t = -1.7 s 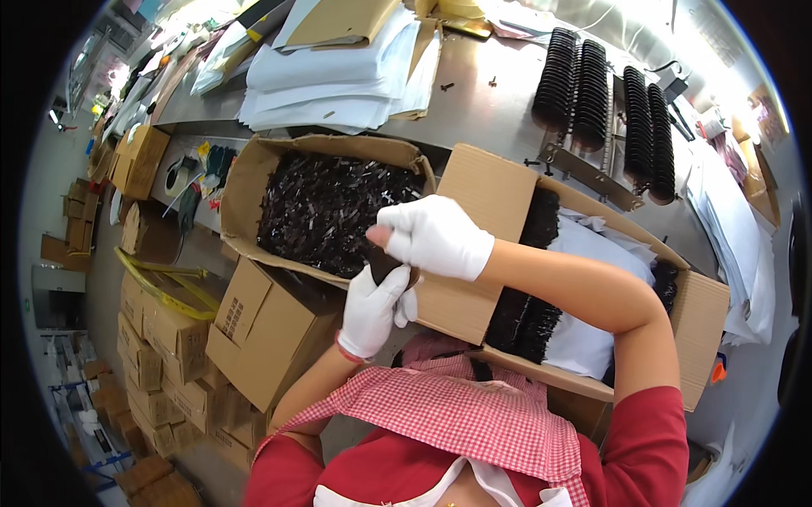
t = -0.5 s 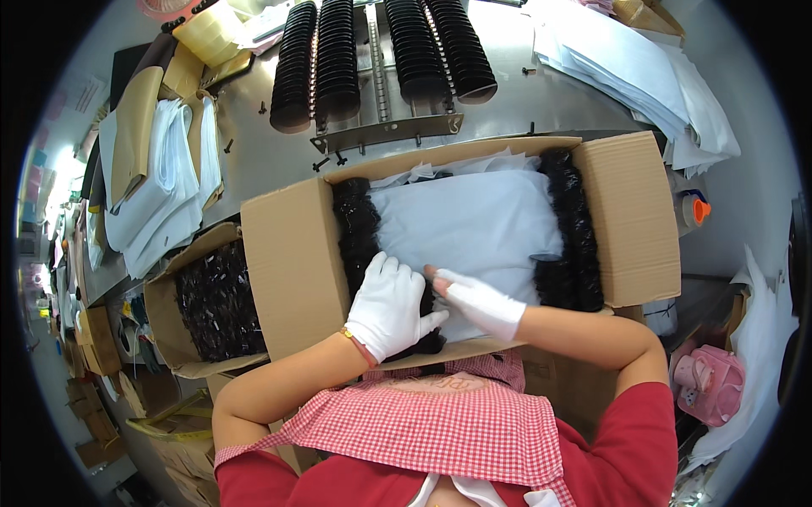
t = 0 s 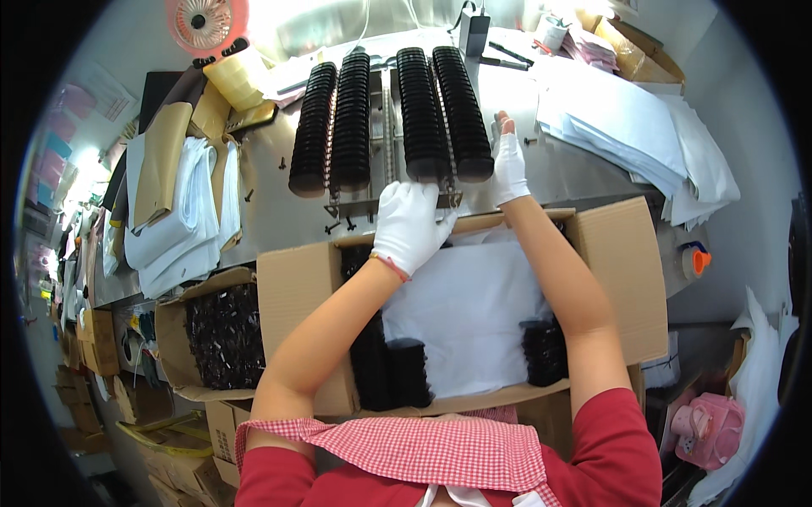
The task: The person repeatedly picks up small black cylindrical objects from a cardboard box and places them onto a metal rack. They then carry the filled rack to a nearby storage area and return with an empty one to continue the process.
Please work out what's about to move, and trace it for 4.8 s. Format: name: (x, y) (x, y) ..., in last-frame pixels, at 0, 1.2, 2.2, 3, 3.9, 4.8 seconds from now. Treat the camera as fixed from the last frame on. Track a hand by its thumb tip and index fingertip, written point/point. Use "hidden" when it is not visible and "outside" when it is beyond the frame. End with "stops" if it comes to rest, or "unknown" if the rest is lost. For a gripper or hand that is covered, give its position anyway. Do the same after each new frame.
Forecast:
metal lens rack: (388, 133) (388, 132) (382, 143) (391, 136) (376, 100) (362, 136)
stack of dark lenses: (463, 112) (454, 108) (448, 95) (412, 279) (387, 163) hidden
left hand: (449, 215)/(433, 194) (459, 195)/(427, 200) (442, 199)/(428, 196) (400, 249)/(409, 245) (363, 144)/(367, 148) (420, 204)/(422, 214)
right hand: (509, 122)/(499, 112) (479, 123)/(474, 111) (470, 159)/(467, 148) (443, 187)/(433, 178) (427, 203)/(420, 186) (480, 186)/(470, 162)

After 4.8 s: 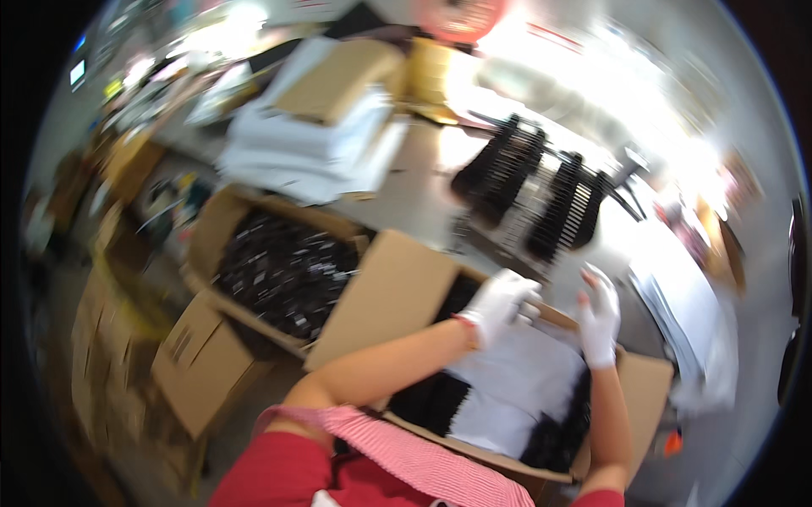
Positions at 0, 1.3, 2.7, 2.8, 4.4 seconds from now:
metal lens rack: (529, 203) (522, 205) (528, 205) (528, 205) (511, 208)
stack of dark lenses: hidden (581, 212) (529, 295) (525, 295) (525, 280)
left hand: (536, 281)/(532, 289) (529, 281)/(532, 273) (530, 255)/(530, 257) (532, 259)/(529, 261) (533, 290)/(524, 286)
right hand: (581, 295)/(586, 274) (560, 241)/(573, 211) (555, 274)/(555, 256) (572, 255)/(574, 240) (568, 188)/(570, 166)

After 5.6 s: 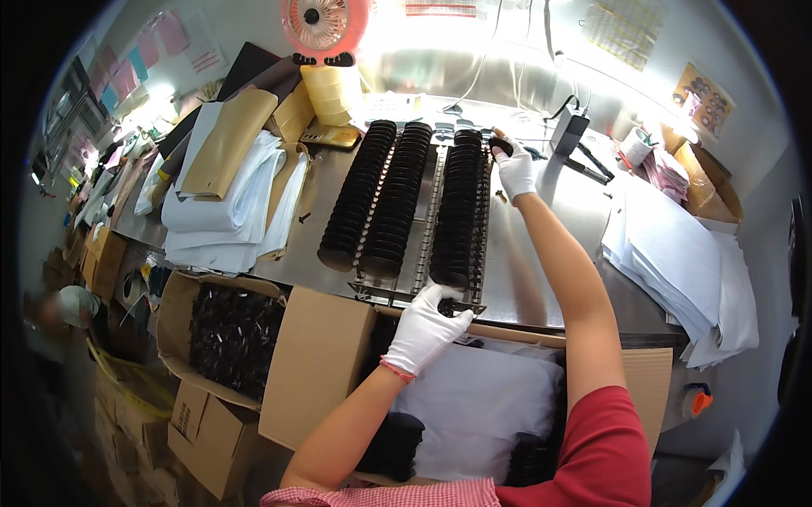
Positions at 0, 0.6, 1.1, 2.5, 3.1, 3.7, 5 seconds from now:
metal lens rack: (428, 222) (419, 226) (419, 226) (430, 204) (383, 227) (424, 204) (422, 227)
stack of dark lenses: (447, 307) (508, 323) (538, 452) (466, 443) stops
stack of dark lenses: (398, 196) (398, 196) (398, 196) (410, 195) (376, 313) (402, 163) (442, 274)
left hand: (469, 311)/(459, 297) (484, 268)/(498, 259) (520, 405)/(525, 398) (392, 273)/(395, 261) (357, 286)/(355, 277) (418, 305)/(415, 290) (416, 280)/(418, 269)
right hand: (494, 149)/(493, 133) (503, 280)/(498, 246) (533, 439)/(536, 418) (395, 260)/(391, 222) (373, 275)/(382, 244) (408, 220)/(391, 189) (407, 173)/(392, 152)

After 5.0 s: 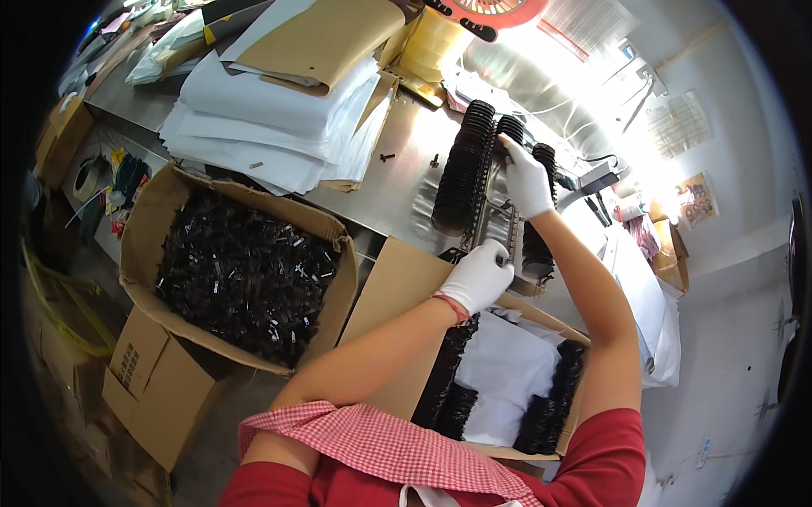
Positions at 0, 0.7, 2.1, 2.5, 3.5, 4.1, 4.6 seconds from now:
metal lens rack: (500, 213) (501, 207) (492, 209) (488, 198) (488, 198) (487, 194) (483, 193)
stack of dark lenses: (501, 259) (507, 268) (508, 285) (492, 263) (543, 390) (551, 390) (551, 390)
stack of dark lenses: (464, 167) (464, 167) (464, 167) (464, 167) (464, 167) (452, 153) (457, 146)
left hand: (506, 261)/(498, 251) (502, 272)/(496, 268) (501, 284)/(496, 281) (502, 237)/(491, 219) (541, 340)/(542, 342) (435, 220)/(423, 157) (422, 234)/(440, 206)
right hand: (506, 163)/(499, 139) (496, 149)/(494, 131) (481, 124)/(485, 107) (529, 166)/(529, 145) (536, 375)/(540, 376) (470, 273)/(484, 254) (447, 245)/(457, 250)

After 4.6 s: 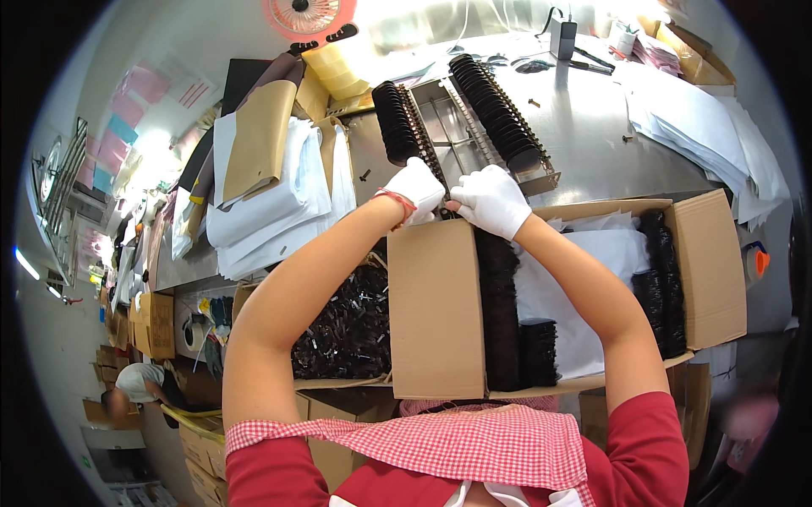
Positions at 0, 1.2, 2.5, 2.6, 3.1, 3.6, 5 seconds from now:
stack of dark lenses: (397, 127) (471, 180) (477, 177) (478, 168) (480, 176) (488, 184) (533, 324)
left hand: (427, 210)/(428, 178) (423, 153)/(404, 143) (387, 119)/(383, 116) (380, 123)/(374, 119) (399, 117)/(381, 93) (395, 115)/(388, 115) (556, 310)/(546, 303)
right hand: (449, 205)/(464, 202) (461, 197)/(457, 172) (459, 197)/(458, 165) (452, 190)/(460, 149) (469, 194)/(467, 159) (478, 209)/(469, 176) (595, 279)/(566, 281)

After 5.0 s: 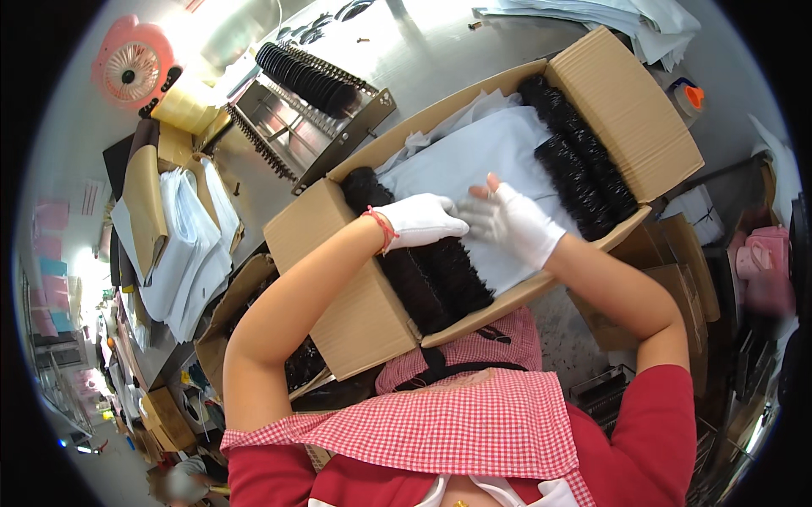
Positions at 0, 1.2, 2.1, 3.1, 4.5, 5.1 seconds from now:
metal lens rack: (302, 124) (298, 112) (290, 104) stops
stack of dark lenses: (306, 79) (297, 71) (329, 114) (320, 114) (319, 99) (310, 114)
left hand: (460, 225)/(452, 223) (365, 98)/(324, 95) (321, 136)/(320, 131) (326, 102)/(334, 112) (280, 92)/(273, 81) (279, 48)/(266, 49)
right hand: (489, 174)/(466, 191) (319, 194)/(306, 180) (317, 145)/(307, 105) (312, 130)/(310, 80) (307, 125)/(299, 96) (312, 132)/(306, 109)

